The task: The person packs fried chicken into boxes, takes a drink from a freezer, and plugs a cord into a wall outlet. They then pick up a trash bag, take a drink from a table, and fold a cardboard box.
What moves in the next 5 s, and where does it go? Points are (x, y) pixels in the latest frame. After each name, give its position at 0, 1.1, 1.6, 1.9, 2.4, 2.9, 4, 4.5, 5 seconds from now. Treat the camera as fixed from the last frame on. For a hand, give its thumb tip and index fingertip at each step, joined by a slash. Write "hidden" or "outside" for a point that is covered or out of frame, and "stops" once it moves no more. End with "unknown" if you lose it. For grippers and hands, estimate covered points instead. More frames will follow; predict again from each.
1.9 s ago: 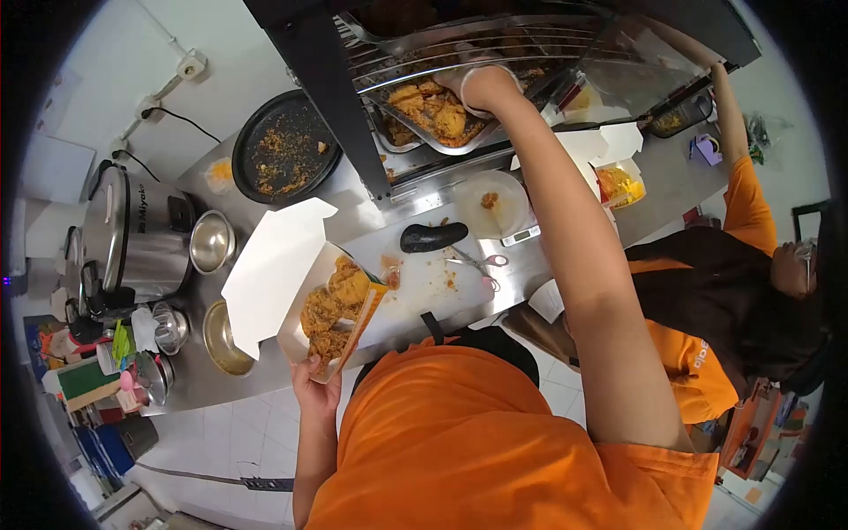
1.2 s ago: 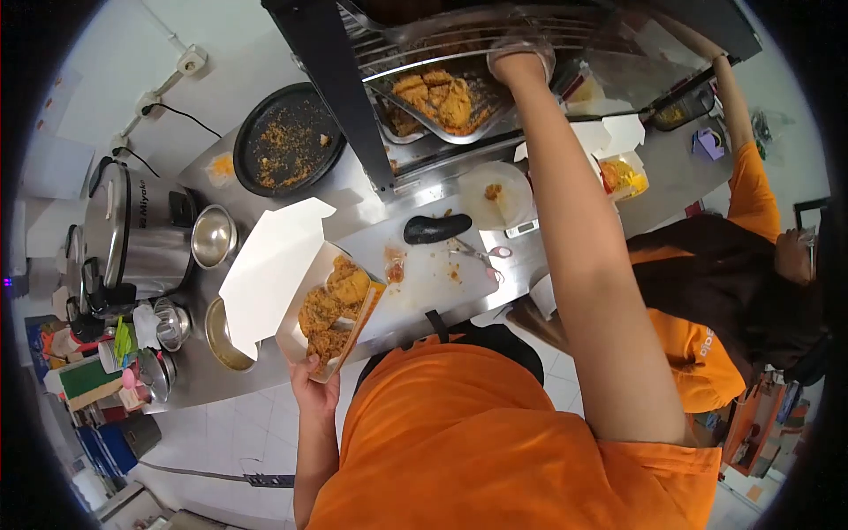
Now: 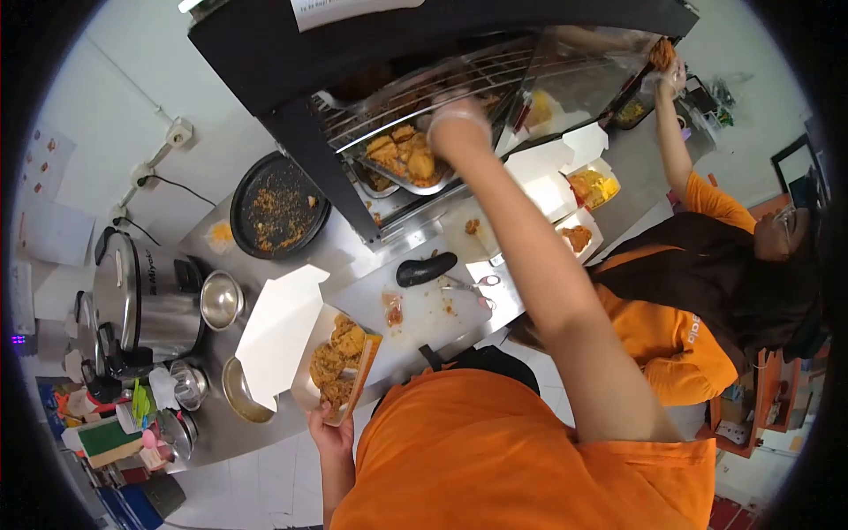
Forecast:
open takeaway box of fried chicken: (334, 362) (331, 362) (340, 363) (342, 368) (342, 372) (348, 371) (358, 359) (366, 365) (363, 367)
fried chicken piece: hidden (467, 128) (433, 199) (423, 126) hidden hidden hidden hidden hidden
left hand: (328, 404)/(311, 373) (322, 398)/(309, 367) (312, 387)/(306, 361) (314, 393)/(306, 367) (315, 400)/(306, 378) (317, 399)/(313, 378) (324, 388)/(321, 366) (330, 391)/(328, 373) (331, 399)/(325, 378)
right hand: (439, 111)/(445, 102) (513, 118)/(503, 121) (472, 173)/(464, 175) (427, 136)/(434, 129) (444, 83)/(447, 63) (438, 82)/(441, 64) (445, 119)/(453, 102) (437, 106)/(449, 91) (410, 79)/(416, 60)

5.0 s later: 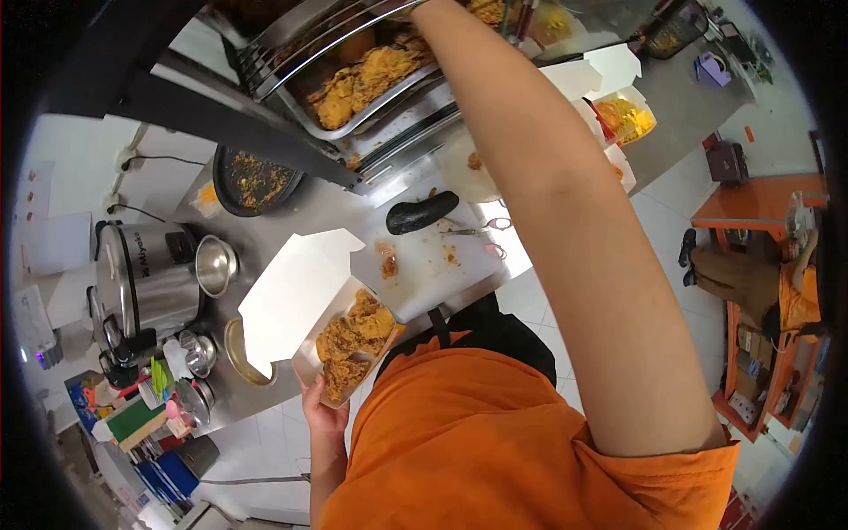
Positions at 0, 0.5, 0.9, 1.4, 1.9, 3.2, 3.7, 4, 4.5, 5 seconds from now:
open takeaway box of fried chicken: (347, 339) (347, 333) (351, 314) (344, 323) hidden (688, 152) (677, 114) stops
fried chicken drumstick: hidden (418, 22) (344, 244) (294, 349) hidden hidden hidden hidden hidden hidden
left hand: (317, 373)/(313, 347) (316, 369)/(303, 339) (298, 351)/(296, 323) (300, 354)/(301, 321) unknown
right hand: outside (431, 44)/(427, 29) (370, 249)/(368, 203) (297, 348)/(287, 331) (320, 321)/(325, 293) (674, 344)/(659, 343) (707, 297)/(683, 286) (661, 282)/(632, 272) (513, 300)/(489, 289) (449, 333)/(442, 317)

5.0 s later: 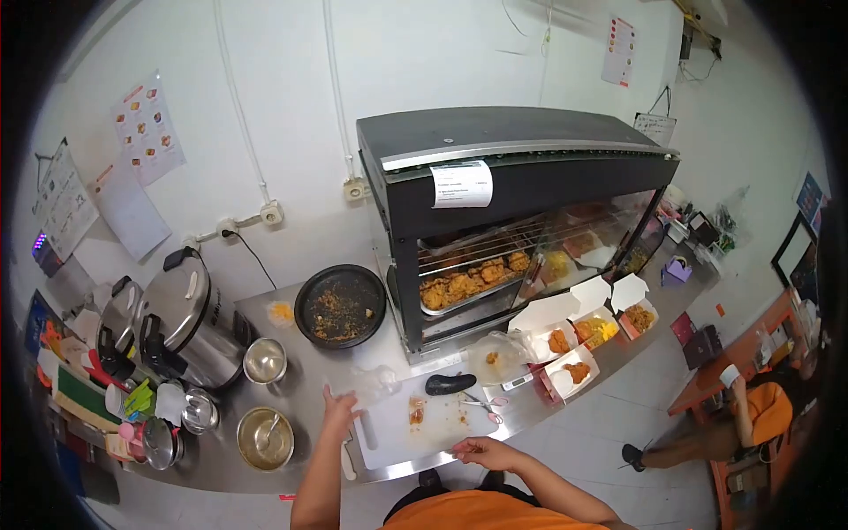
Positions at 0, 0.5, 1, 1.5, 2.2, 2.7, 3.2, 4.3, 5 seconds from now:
left hand: (344, 392)/(344, 388) (379, 526)/(388, 513) outside unknown
right hand: (458, 454)/(453, 448) outside outside outside unknown

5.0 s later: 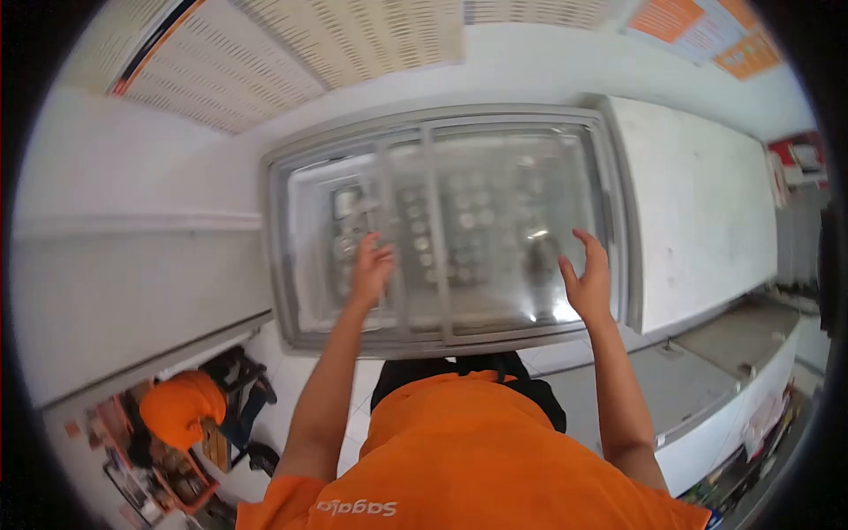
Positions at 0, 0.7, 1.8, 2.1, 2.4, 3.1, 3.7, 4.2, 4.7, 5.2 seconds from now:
sliding glass freezer lid: (457, 233) (484, 226) (484, 226) (484, 226) (473, 234) (315, 258) hidden hidden hidden hidden
clear drink can with yellow label: hidden hidden (358, 268) (334, 293) (280, 364) (236, 521) (237, 524) outside outside outside
left hand: (388, 259)/(379, 230) (363, 249)/(343, 228) (359, 284)/(353, 281) (337, 308)/(325, 293) (291, 377)/(269, 349) outside/(238, 512) (239, 529)/(238, 523) outside outside outside
right hand: (568, 255)/(581, 228) (481, 305)/(502, 284) (475, 300)/(495, 283) (429, 274)/(436, 245) (403, 266)/(408, 233) (271, 291)/(269, 265) (228, 468)/(229, 466) outside outside outside

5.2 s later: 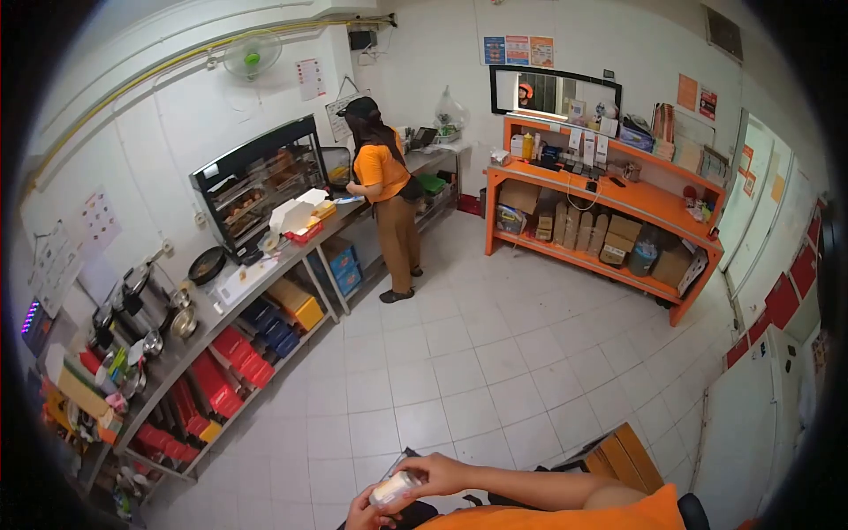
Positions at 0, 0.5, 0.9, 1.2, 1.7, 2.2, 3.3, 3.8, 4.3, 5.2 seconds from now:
clear drink can with yellow label: (395, 490) (378, 335) (427, 261) (426, 227) (434, 183) (426, 168) (405, 121) (403, 135) stops
left hand: (383, 502)/(389, 488) (362, 324)/(373, 317) (418, 245)/(425, 244) (424, 211)/(425, 216) (395, 244)/(392, 251) (407, 242)/(406, 248) (404, 174)/(404, 178) (400, 130)/(399, 132) (377, 124)/(373, 129) (393, 129)/(387, 131)
right hand: (406, 492)/(398, 472) (378, 317)/(381, 308) (427, 241)/(431, 238) (425, 209)/(423, 204) (428, 175)/(430, 173) (421, 158)/(424, 158) (404, 119)/(408, 118) (406, 128)/(407, 128) (425, 132)/(425, 132) (415, 121)/(417, 121)

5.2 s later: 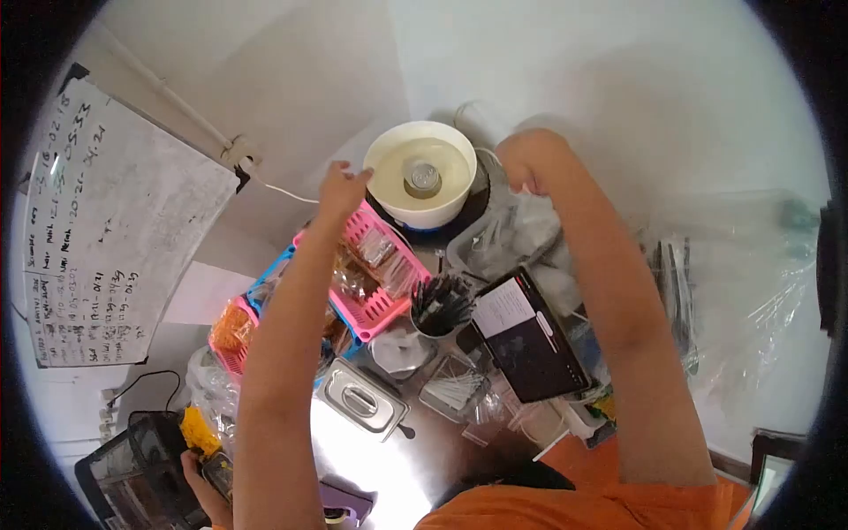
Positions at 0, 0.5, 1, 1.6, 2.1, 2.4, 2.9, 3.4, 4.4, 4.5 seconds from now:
cream power plug with cord: hidden hidden (360, 88) (324, 109) (268, 150) (251, 164) (254, 161) (264, 157) hidden hidden
white charger with cable: (248, 166) (248, 166) (248, 166) (248, 166) (251, 166) (273, 197) (285, 241) (269, 267) hidden hidden
left hand: (373, 168)/(346, 162) (422, 193)/(419, 182) (351, 113)/(369, 115) (259, 183)/(266, 190) (237, 158)/(261, 163) (256, 186)/(283, 187) (298, 236)/(293, 242) (291, 278)/(291, 278) outside outside
right hand: (512, 168)/(521, 163) (435, 117)/(453, 119) (407, 102)/(416, 109) (311, 122)/(318, 133) (265, 154)/(284, 145) (259, 160)/(265, 155) (252, 166)/(260, 157) (260, 154)/(269, 140) outside/(448, 519) outside/(441, 528)

